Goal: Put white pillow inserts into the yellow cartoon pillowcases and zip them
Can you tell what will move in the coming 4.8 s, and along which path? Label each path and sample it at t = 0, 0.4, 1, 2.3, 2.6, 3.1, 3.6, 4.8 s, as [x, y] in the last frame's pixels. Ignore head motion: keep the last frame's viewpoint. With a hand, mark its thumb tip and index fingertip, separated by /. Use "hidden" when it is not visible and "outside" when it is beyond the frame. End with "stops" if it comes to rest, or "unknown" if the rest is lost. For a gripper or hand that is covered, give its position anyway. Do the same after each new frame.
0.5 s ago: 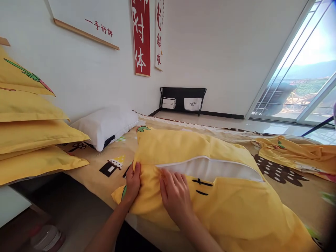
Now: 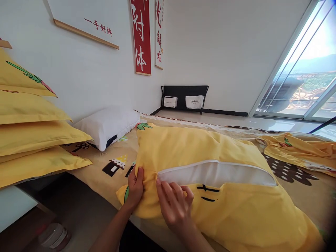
yellow bunny pillowcase with white insert: [213, 190] [198, 186] [202, 184] [200, 182] [200, 183] [199, 182] [198, 181] [203, 182]
left hand: [141, 166]/[145, 165] [138, 159]/[141, 159] [194, 161]/[200, 156] [267, 170]/[258, 175] [258, 173]/[255, 175] [260, 174]/[256, 177] [256, 172]/[251, 174] [247, 165]/[243, 169]
right hand: [162, 193]/[157, 183] [203, 183]/[211, 185] [258, 184]/[248, 179] [263, 176]/[264, 182] [264, 174]/[261, 183] [264, 176]/[259, 182] [265, 177]/[254, 170] [256, 171]/[249, 165]

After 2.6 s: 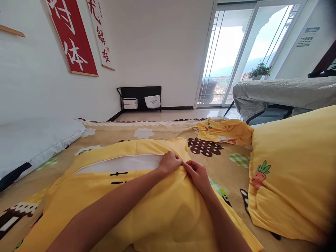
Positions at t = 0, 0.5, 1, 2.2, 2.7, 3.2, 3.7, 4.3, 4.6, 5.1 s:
yellow bunny pillowcase with white insert: [133, 193] [131, 193] [131, 192] [133, 192] [133, 192] [136, 192] [137, 190] [129, 192] [127, 193] [125, 195]
left hand: [182, 161]/[177, 165] [182, 163]/[180, 166] [179, 162]/[178, 164] [171, 158]/[170, 162] [168, 159]/[167, 163] [160, 157]/[159, 162] [126, 159]/[122, 164] [114, 161]/[114, 166] stops
right hand: [183, 162]/[184, 169] [183, 164]/[183, 169] [184, 164]/[179, 159] [177, 162]/[173, 157] [173, 162]/[171, 159] [175, 162]/[172, 165] [177, 165]/[174, 166] [125, 162]/[122, 161] [127, 167]/[122, 168] [114, 175]/[113, 175]

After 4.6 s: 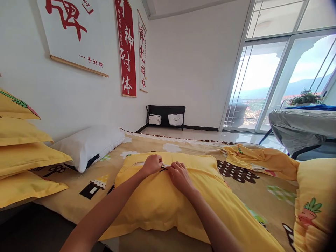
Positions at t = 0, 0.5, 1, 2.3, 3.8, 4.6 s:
yellow bunny pillowcase with white insert: [171, 190] [169, 191] [168, 192] [178, 189] [176, 188] [175, 188]
left hand: [161, 163]/[162, 166] [160, 165]/[161, 167] [154, 166]/[154, 169] [144, 165]/[143, 167] [127, 167]/[126, 170] [125, 168]/[122, 171]
right hand: [170, 170]/[166, 170] [161, 173]/[160, 174] [165, 171]/[164, 173] [145, 175]/[140, 173] [149, 172]/[146, 176] [133, 173]/[130, 176]

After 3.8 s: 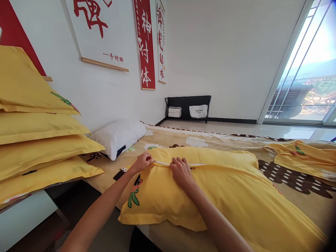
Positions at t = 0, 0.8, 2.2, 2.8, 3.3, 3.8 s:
yellow bunny pillowcase with white insert: [207, 188] [206, 187] [205, 197] [205, 196] [201, 197] [218, 187]
left hand: [153, 160]/[151, 163] [150, 160]/[148, 163] [188, 169]/[187, 160] [201, 174]/[203, 167] unknown
right hand: [176, 167]/[171, 170] [159, 166]/[156, 168] [223, 177]/[219, 167] [220, 177]/[213, 168] [300, 204]/[297, 214] unknown

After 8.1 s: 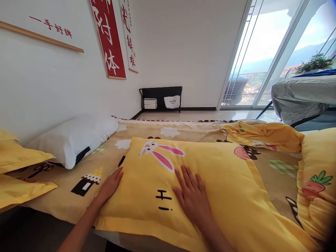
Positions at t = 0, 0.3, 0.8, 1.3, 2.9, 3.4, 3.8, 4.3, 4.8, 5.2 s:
yellow bunny pillowcase with white insert: [189, 190] [186, 189] [184, 188] [181, 185] [175, 189] [176, 189] [173, 188] [180, 188] stops
left hand: [122, 172]/[123, 168] [144, 176]/[152, 161] [135, 193]/[133, 177] [115, 203]/[109, 188] [175, 188]/[175, 170] [175, 188]/[175, 171] [175, 188]/[175, 171] [173, 193]/[175, 176] [178, 143]/[177, 141] [172, 150]/[169, 146]

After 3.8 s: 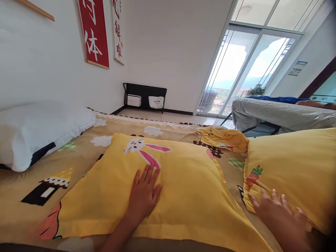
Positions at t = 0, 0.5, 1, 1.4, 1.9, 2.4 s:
yellow bunny pillowcase with white insert: [158, 185] [163, 186] [164, 184] [161, 185] [159, 179] [162, 181]
left hand: [158, 185]/[160, 169] [156, 191]/[159, 174] [163, 143]/[162, 140] [157, 148]/[153, 145] [141, 143]/[137, 141] [132, 140]/[131, 137]

